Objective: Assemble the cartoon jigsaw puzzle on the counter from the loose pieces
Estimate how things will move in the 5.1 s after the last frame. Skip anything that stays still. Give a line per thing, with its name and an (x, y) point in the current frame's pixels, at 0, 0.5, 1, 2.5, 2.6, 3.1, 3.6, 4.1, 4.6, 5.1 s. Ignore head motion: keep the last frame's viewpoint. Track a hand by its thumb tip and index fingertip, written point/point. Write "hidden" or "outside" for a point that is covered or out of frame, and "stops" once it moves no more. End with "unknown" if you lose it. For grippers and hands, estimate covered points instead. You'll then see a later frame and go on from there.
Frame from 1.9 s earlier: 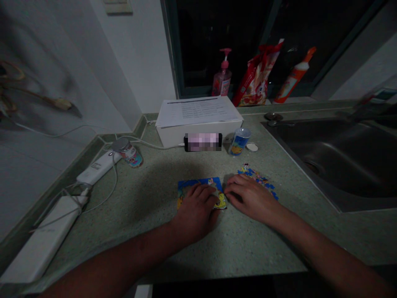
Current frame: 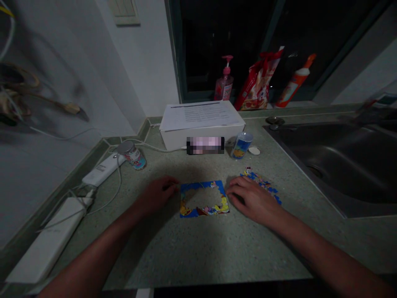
left hand: (176, 186)/(179, 185) (180, 190)/(184, 190) (179, 190)/(183, 190) (181, 216)/(188, 184) (181, 215)/(187, 183) (180, 216)/(188, 184) (182, 215)/(188, 185) (170, 178)/(171, 179) stops
right hand: (231, 194)/(225, 196) (231, 193)/(224, 196) (230, 193)/(226, 196) (225, 215)/(214, 185) (225, 214)/(215, 185) (225, 214)/(216, 185) (226, 213)/(216, 193) (245, 179)/(240, 179) (253, 166)/(248, 165) (250, 168)/(247, 169)

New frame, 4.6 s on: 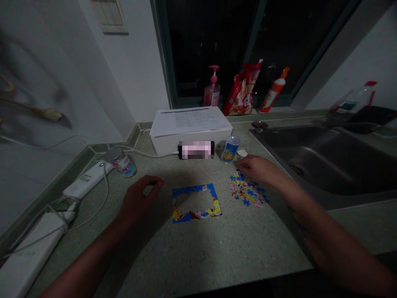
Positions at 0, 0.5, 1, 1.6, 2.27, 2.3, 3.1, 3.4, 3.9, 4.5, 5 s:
white, dark blue and yellow puzzle piece: (238, 171) (238, 171) (239, 171) (239, 170) (222, 175) (221, 175) (217, 179) (218, 180) stops
right hand: (242, 168)/(238, 167) (239, 170)/(237, 171) (239, 170)/(238, 171) (240, 171)/(237, 169) (224, 175)/(222, 174) (223, 175)/(221, 174) (218, 182)/(215, 177) (222, 183)/(215, 180) (222, 184)/(216, 186) (222, 184)/(219, 183) (222, 184)/(219, 182)

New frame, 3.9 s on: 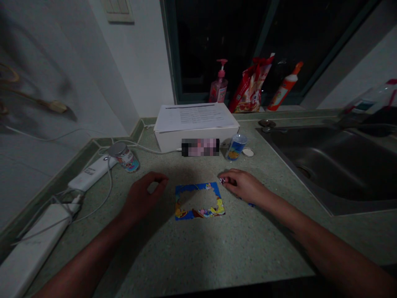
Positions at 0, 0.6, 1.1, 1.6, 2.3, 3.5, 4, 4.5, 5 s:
white, dark blue and yellow puzzle piece: (222, 180) (223, 180) (223, 181) (224, 181) (221, 176) (221, 175) (213, 180) (208, 189) (209, 189)
right hand: (225, 183)/(219, 184) (226, 183)/(223, 182) (226, 184)/(222, 181) (228, 183)/(223, 181) (224, 178)/(222, 175) (223, 178)/(221, 174) (215, 183)/(212, 179) (210, 193)/(208, 189) (210, 194)/(209, 190)

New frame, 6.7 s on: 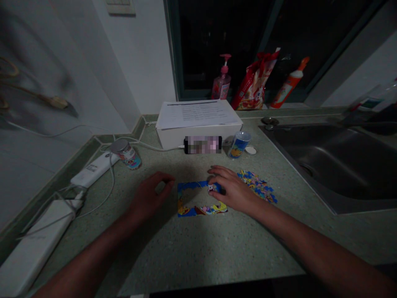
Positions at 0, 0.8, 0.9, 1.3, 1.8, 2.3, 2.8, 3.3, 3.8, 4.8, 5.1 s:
left hand: (171, 182)/(173, 182) (170, 182)/(173, 182) (170, 182)/(173, 182) (171, 182)/(173, 183) (171, 182)/(173, 183) (171, 182)/(173, 183) (172, 182)/(174, 183) (162, 174)/(163, 175) stops
right hand: (211, 192)/(209, 186) (212, 189)/(209, 188) (214, 187)/(208, 187) (216, 188)/(209, 191) (219, 186)/(208, 182) (220, 187)/(207, 179) (224, 182)/(210, 178) (264, 151)/(260, 148) (252, 166)/(248, 167) (241, 178)/(234, 176) (239, 180)/(233, 180)

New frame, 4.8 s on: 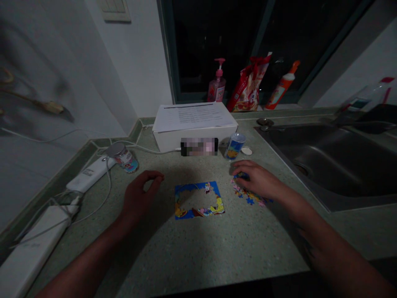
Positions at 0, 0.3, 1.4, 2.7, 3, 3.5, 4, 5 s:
yellow and pink puzzle piece: (235, 178) (234, 181) (228, 180) stops
right hand: (238, 179)/(231, 177) (236, 181)/(230, 182) (228, 181)/(224, 181) (229, 182)/(224, 181) (228, 181)/(225, 181) (229, 181)/(226, 181) (230, 181)/(224, 180) (229, 180)/(230, 181)

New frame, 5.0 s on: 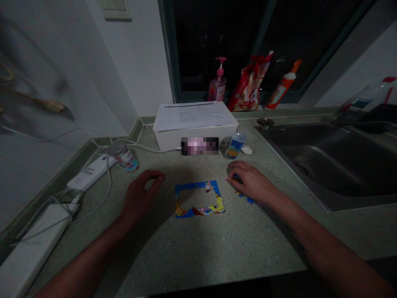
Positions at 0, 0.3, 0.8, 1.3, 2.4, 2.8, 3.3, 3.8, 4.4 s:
pink patterned puzzle piece: hidden hidden hidden hidden hidden (237, 187) (237, 187) (232, 184) (228, 184)
right hand: (229, 179)/(230, 180) (229, 180)/(230, 181) (232, 180)/(228, 180) (227, 182)/(228, 182) (228, 180)/(222, 178) (239, 171)/(235, 170) (241, 186)/(238, 185) (236, 186)/(235, 186) (232, 186)/(232, 188)

